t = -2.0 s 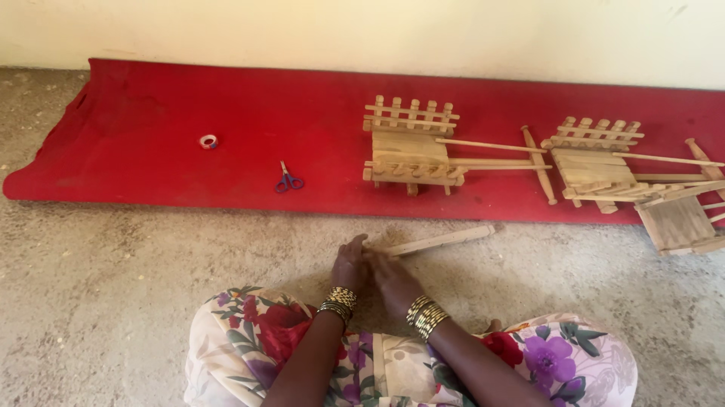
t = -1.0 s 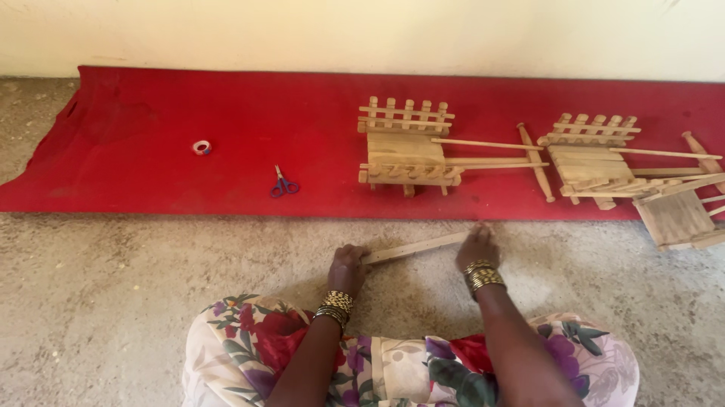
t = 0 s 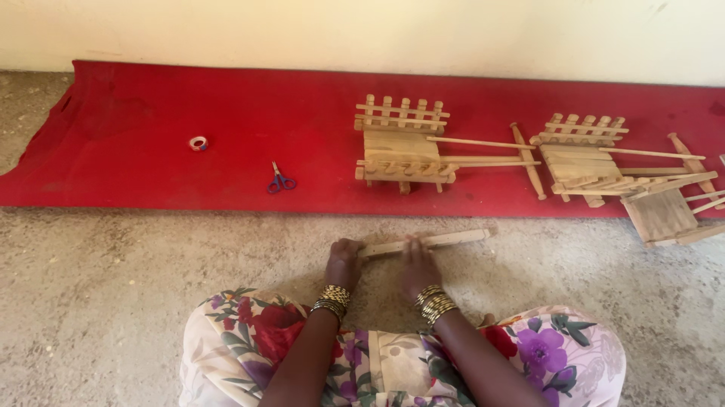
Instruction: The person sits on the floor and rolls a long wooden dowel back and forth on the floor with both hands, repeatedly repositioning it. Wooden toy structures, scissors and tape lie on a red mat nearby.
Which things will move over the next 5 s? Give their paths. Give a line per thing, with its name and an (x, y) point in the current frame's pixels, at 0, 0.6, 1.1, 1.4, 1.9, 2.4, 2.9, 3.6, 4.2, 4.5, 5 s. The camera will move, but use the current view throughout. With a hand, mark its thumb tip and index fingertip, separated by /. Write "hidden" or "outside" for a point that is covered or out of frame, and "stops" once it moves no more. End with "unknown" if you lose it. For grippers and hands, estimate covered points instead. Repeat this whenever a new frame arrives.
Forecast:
long wooden dowel: (421, 243) (426, 248) (427, 248) (426, 248) (422, 247) (422, 247) (420, 247) (418, 246) (417, 248) (418, 250) (392, 248)
left hand: (362, 256)/(362, 246) (364, 261)/(357, 247) (355, 249)/(356, 236) (356, 247)/(358, 237) (357, 250)/(358, 243) (389, 272)/(396, 247) (374, 271)/(394, 243) (364, 278)/(372, 247) (360, 274)/(370, 245) (352, 270)/(356, 241) (387, 270)/(389, 243)
right hand: (407, 267)/(409, 238) (398, 276)/(397, 244) (383, 275)/(364, 249) (388, 274)/(372, 248) (457, 252)/(467, 237) (419, 276)/(420, 241) (410, 264)/(410, 225) (413, 252)/(410, 241) (412, 249)/(408, 247) (412, 250)/(412, 254) (428, 249)/(430, 250)

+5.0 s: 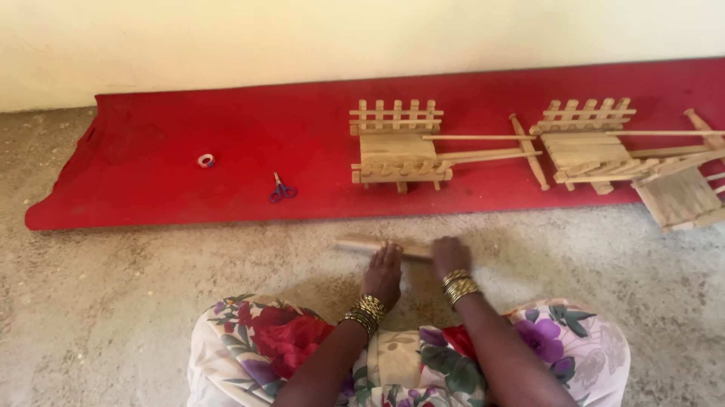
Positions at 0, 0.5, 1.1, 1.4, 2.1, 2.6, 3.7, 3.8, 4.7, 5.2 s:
long wooden dowel: (402, 250) (383, 250) (377, 248) (377, 249) (398, 248) (398, 248) (426, 258) stops
left hand: (398, 272)/(398, 245) (381, 277)/(386, 247) (366, 269)/(373, 243) (376, 280)/(390, 248) (369, 275)/(379, 242) (371, 275)/(378, 245) (370, 274)/(382, 244) (370, 271)/(378, 240) (375, 279)/(390, 248) (379, 275)/(387, 249)
right hand: (439, 249)/(441, 250) (438, 256)/(438, 253) (437, 254)/(435, 252) (415, 254)/(415, 251) (418, 250)/(418, 245) (427, 248)/(428, 249) (408, 256)/(407, 252) (408, 256)/(407, 253) (407, 256)/(400, 243) (399, 261)/(393, 248)

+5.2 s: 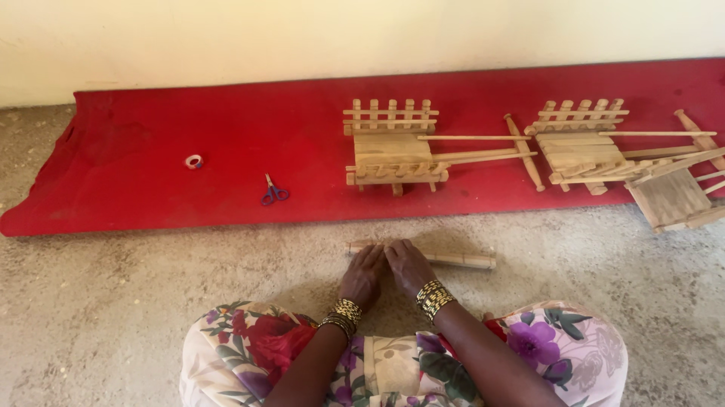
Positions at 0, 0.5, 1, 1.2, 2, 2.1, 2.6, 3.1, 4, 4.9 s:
long wooden dowel: (420, 256) (424, 256) (425, 253) (423, 252) (418, 250) (415, 249) (412, 243) (399, 234) (404, 233) (406, 232)
left hand: (374, 276)/(382, 250) (378, 271)/(379, 248) (365, 266)/(377, 248) (363, 259)/(362, 244) (361, 260)/(358, 248) (366, 256)/(362, 247) (377, 250)/(379, 245) (368, 240)/(369, 235) (342, 247)/(334, 225) (342, 248)/(351, 235)
right hand: (394, 262)/(388, 249) (391, 258)/(389, 251) (394, 258)/(391, 251) (412, 247)/(414, 245) (419, 253)/(420, 254) (423, 247)/(425, 250) (417, 244)/(419, 243) (401, 248)/(400, 238) (399, 244)/(398, 230) (415, 244)/(417, 230)

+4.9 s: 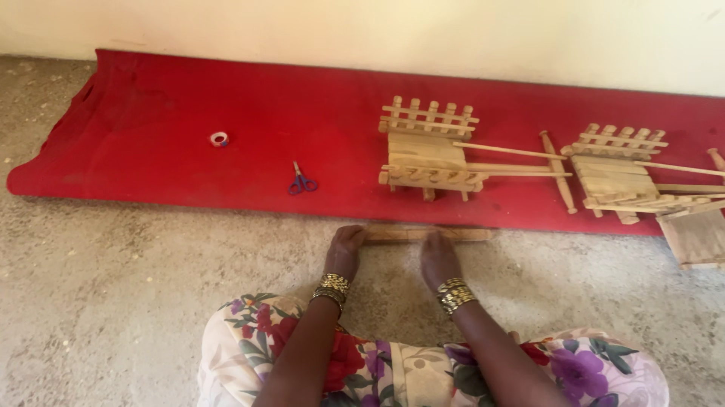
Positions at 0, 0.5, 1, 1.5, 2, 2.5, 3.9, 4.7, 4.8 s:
long wooden dowel: (420, 235) (416, 235) (417, 235) (421, 243) (417, 241) (419, 242) (437, 240) (438, 247) (438, 248)
left hand: (354, 244)/(364, 231) (360, 238)/(363, 233) (362, 237)/(363, 230) (367, 246)/(365, 243) (363, 246)/(362, 237) (363, 246)/(359, 236) (376, 255)/(375, 242) (379, 253)/(375, 246) (379, 251)/(375, 244)
right hand: (427, 247)/(429, 234) (455, 238)/(462, 230) (436, 244)/(439, 230) (409, 269)/(397, 242) (460, 250)/(465, 244) (407, 264)/(403, 240) (427, 253)/(429, 233) (404, 272)/(399, 247) (414, 256)/(422, 240)

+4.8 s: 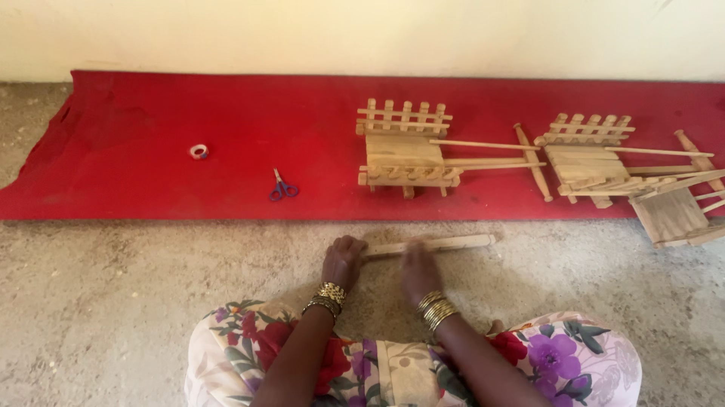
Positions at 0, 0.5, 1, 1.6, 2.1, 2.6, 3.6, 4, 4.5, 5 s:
right hand: (403, 256)/(410, 239) (470, 239)/(474, 241) (385, 269)/(381, 246) (441, 249)/(444, 241) (402, 269)/(401, 245) (421, 262)/(427, 242) (416, 266)/(413, 247) (396, 270)/(389, 249) (420, 271)/(418, 242) (428, 258)/(435, 246)

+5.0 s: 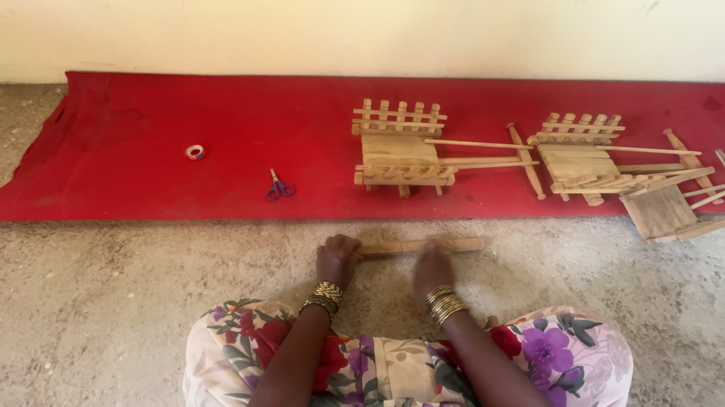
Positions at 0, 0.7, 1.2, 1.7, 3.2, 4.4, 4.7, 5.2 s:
left hand: (362, 253)/(358, 246) (352, 252)/(344, 244) (366, 269)/(355, 257) (358, 257)/(358, 247) (363, 265)/(356, 253) stops
right hand: (425, 257)/(431, 246) (384, 279)/(362, 253) (431, 251)/(444, 237) (381, 282)/(362, 258) (396, 272)/(400, 247) (391, 244)/(383, 243) (391, 241)/(388, 246) (447, 240)/(447, 240)

